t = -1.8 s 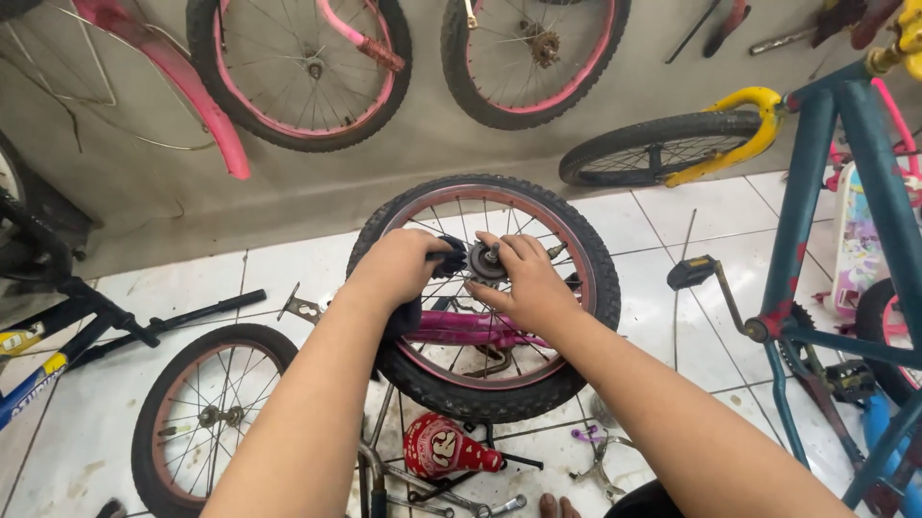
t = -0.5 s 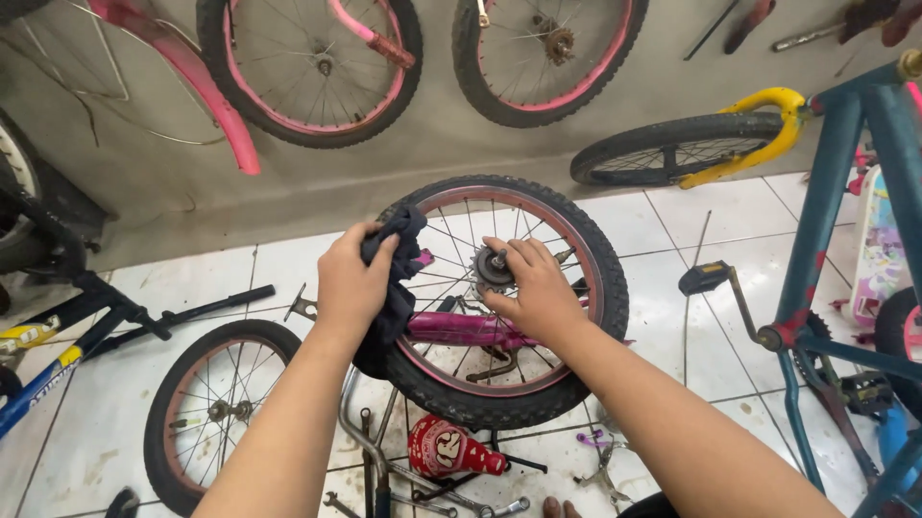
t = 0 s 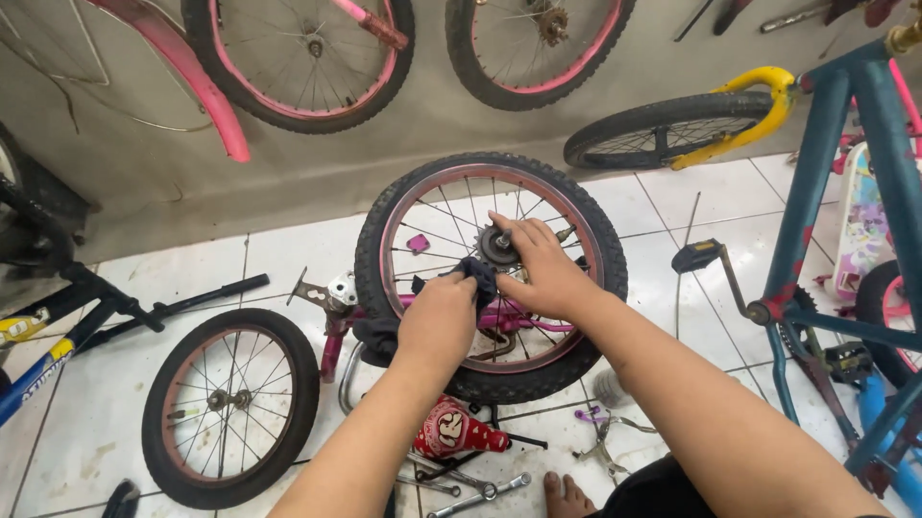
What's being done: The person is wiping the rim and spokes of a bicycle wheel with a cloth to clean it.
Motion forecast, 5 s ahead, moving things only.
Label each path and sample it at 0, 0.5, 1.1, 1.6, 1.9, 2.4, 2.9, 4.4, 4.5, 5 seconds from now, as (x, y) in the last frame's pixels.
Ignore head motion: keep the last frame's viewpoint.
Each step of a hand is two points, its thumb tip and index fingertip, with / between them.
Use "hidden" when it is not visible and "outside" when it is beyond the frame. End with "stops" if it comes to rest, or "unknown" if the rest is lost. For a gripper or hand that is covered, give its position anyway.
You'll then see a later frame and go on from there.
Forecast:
dark navy cloth: (432, 302) (419, 315) (476, 296) (471, 298) (474, 304) (449, 315) (444, 323) (634, 244) (636, 229) (571, 340)
left hand: (470, 305)/(476, 287) (474, 309)/(480, 299) (464, 320)/(456, 277) (471, 312)/(477, 261) (471, 302)/(461, 259) (408, 286)/(392, 251) (403, 298)/(340, 242) (402, 293)/(349, 246) stops
right hand: (498, 281)/(492, 219) (509, 279)/(499, 218) (520, 280)/(549, 235) (517, 303)/(508, 277) (511, 301)/(513, 295) (542, 302)/(557, 302) (520, 308)/(519, 290) (721, 178)/(695, 184) (741, 162)/(701, 164) (540, 318)/(534, 291)

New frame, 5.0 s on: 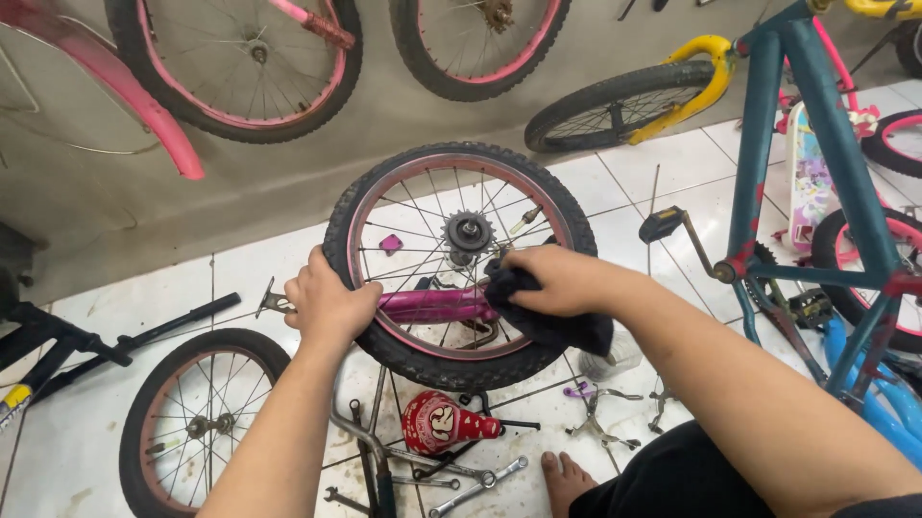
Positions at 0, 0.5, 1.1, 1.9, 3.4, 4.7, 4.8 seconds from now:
dark navy cloth: (547, 315) (521, 281) (517, 280) (524, 315) (544, 291) (553, 272) (556, 265)
right hand: (515, 297)/(507, 271) (489, 294)/(477, 278) (481, 282)/(485, 273) (488, 292)/(480, 285) (498, 239)/(490, 248) (550, 232)/(531, 231) (561, 220)/(544, 216)

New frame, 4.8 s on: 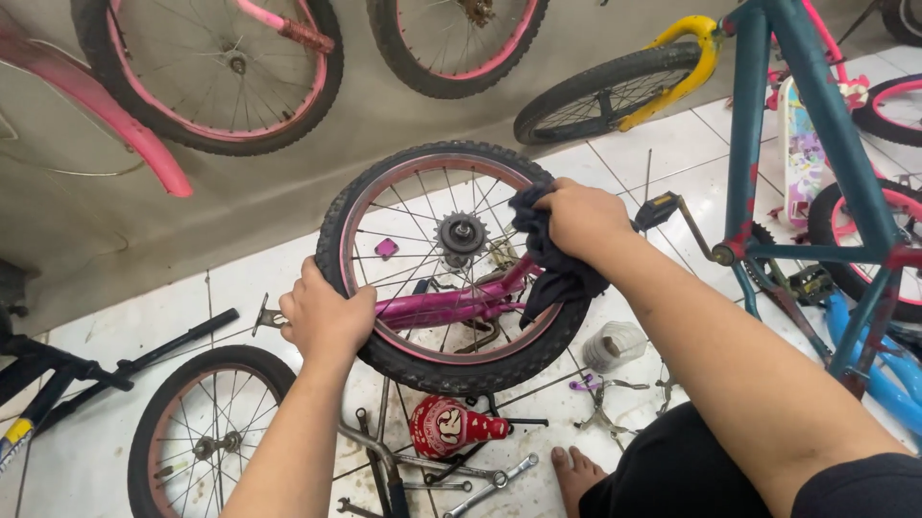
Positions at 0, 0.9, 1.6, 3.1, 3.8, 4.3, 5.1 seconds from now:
bicycle wheel with pink rim and knobby black tire: (452, 268) (452, 269) (457, 267) (442, 139) (468, 250) (463, 283) (468, 286)
dark navy cloth: (555, 259) (555, 251) (650, 270) (620, 214) (634, 280) (636, 298) (622, 304)
left hand: (364, 294)/(312, 261) (363, 296)/(310, 263) (350, 266)/(321, 275) (252, 234)/(251, 195) (319, 269)/(291, 229) (343, 298)/(293, 242) (348, 313)/(319, 238)
right hand: (557, 213)/(539, 210) (538, 202)/(550, 189) (614, 255)/(639, 259) (669, 111)/(596, 147) (611, 192)/(585, 164) (573, 229)/(570, 198) (564, 238)/(570, 198)

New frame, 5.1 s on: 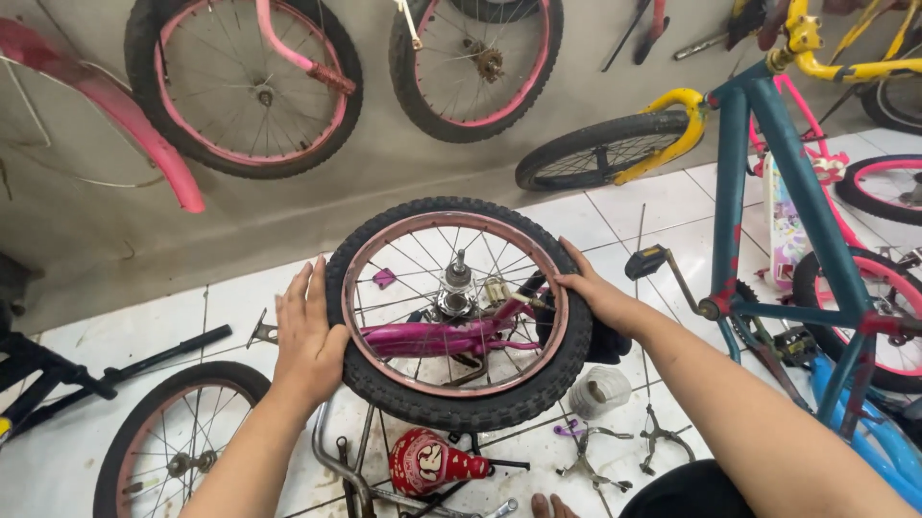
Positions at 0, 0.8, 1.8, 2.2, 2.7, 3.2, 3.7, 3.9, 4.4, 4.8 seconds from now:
dark navy cloth: (602, 340) (617, 339) (406, 289) (345, 195) (351, 254) (330, 277) (377, 280) (377, 252) (364, 260) (385, 261)
left hand: (342, 330)/(322, 257) (348, 318)/(321, 276) (353, 318)/(324, 278) (351, 314)/(323, 278) (337, 315)/(316, 277) (341, 312)/(321, 286) (335, 305)/(317, 274) (341, 308)/(317, 276) (333, 301)/(314, 280) (335, 303)/(317, 280)
right hand: (550, 274)/(559, 238) (549, 277)/(564, 240) (376, 290)/(384, 233) (330, 240)/(382, 176) (367, 275)/(357, 237) (344, 307)/(341, 285) (382, 241)/(378, 199) (387, 248)/(367, 176) (368, 291)/(345, 249) (380, 231)/(379, 186)

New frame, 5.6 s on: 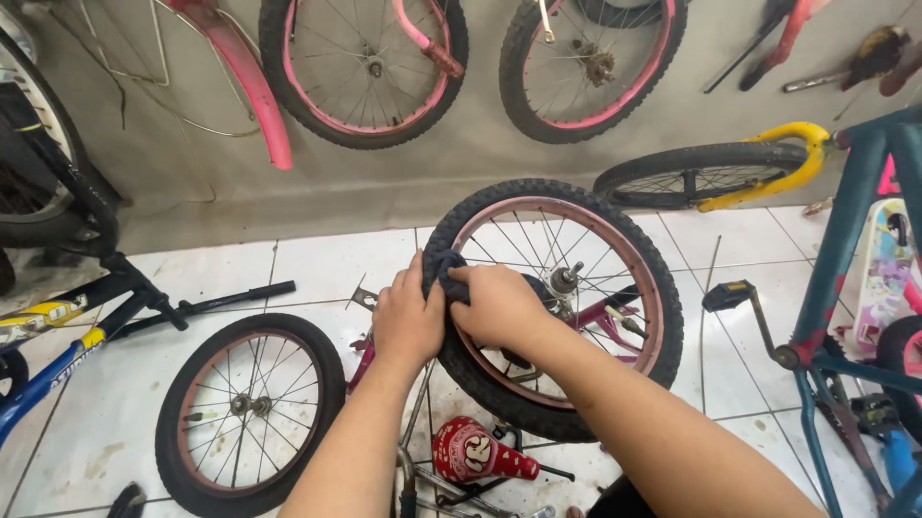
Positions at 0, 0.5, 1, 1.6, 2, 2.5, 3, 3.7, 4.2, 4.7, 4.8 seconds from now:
dark navy cloth: (454, 276) (482, 325) (531, 350) (572, 350) (502, 344) (572, 377) (604, 375) (714, 317) (665, 346) (652, 286) (631, 289)
left hand: (438, 284)/(419, 255) (439, 277)/(418, 252) (440, 273)/(418, 249) (448, 273)/(441, 244) (461, 278)/(444, 240) (462, 277)/(445, 241) (459, 279)/(441, 241) (453, 274)/(436, 239) (456, 285)/(438, 238) stops
right hand: (461, 303)/(457, 275) (489, 348)/(465, 321) (541, 396)/(507, 374) (561, 334)/(522, 299) (496, 371)/(472, 333) (581, 410)/(539, 389) (633, 413)/(592, 402) (718, 309)/(693, 281) (647, 321)/(642, 298) (656, 247)/(644, 216) (637, 270)/(616, 244)

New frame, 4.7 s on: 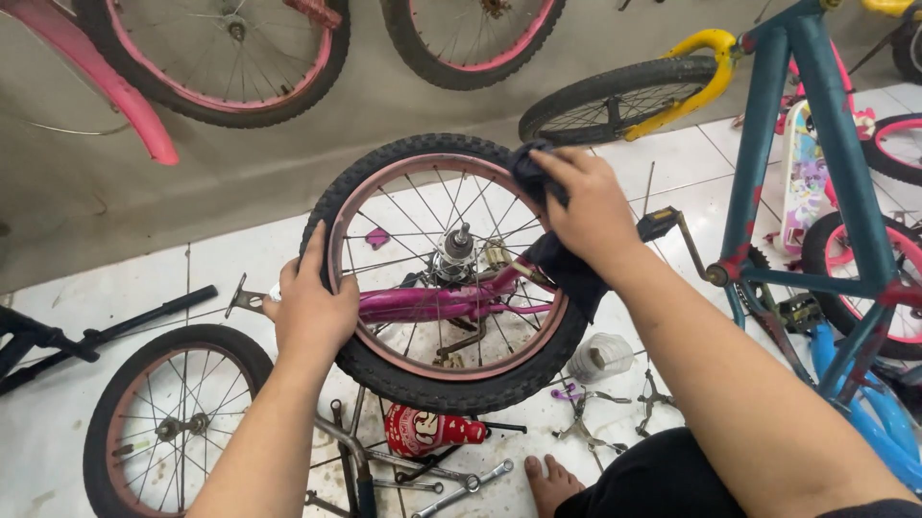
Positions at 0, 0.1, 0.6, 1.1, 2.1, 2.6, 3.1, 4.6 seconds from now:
bicycle wheel with pink rim and knobby black tire: (447, 273) (445, 275) (438, 276) (443, 278) (440, 283) stops
dark navy cloth: (555, 237) (540, 243) (539, 259) (538, 242) (482, 209) (344, 195) (496, 218) (550, 228)
left hand: (347, 278)/(319, 224) (346, 277)/(318, 225) (338, 275)/(315, 226) (342, 280)/(299, 231) (344, 288)/(299, 236) (339, 293)/(298, 238) stops
right hand: (553, 196)/(535, 164) (543, 223)/(519, 198) (557, 255)/(560, 253) (531, 196)/(524, 175) (398, 210)/(396, 205) (378, 213)/(348, 209) (487, 184)/(458, 184) (569, 204)/(576, 153)

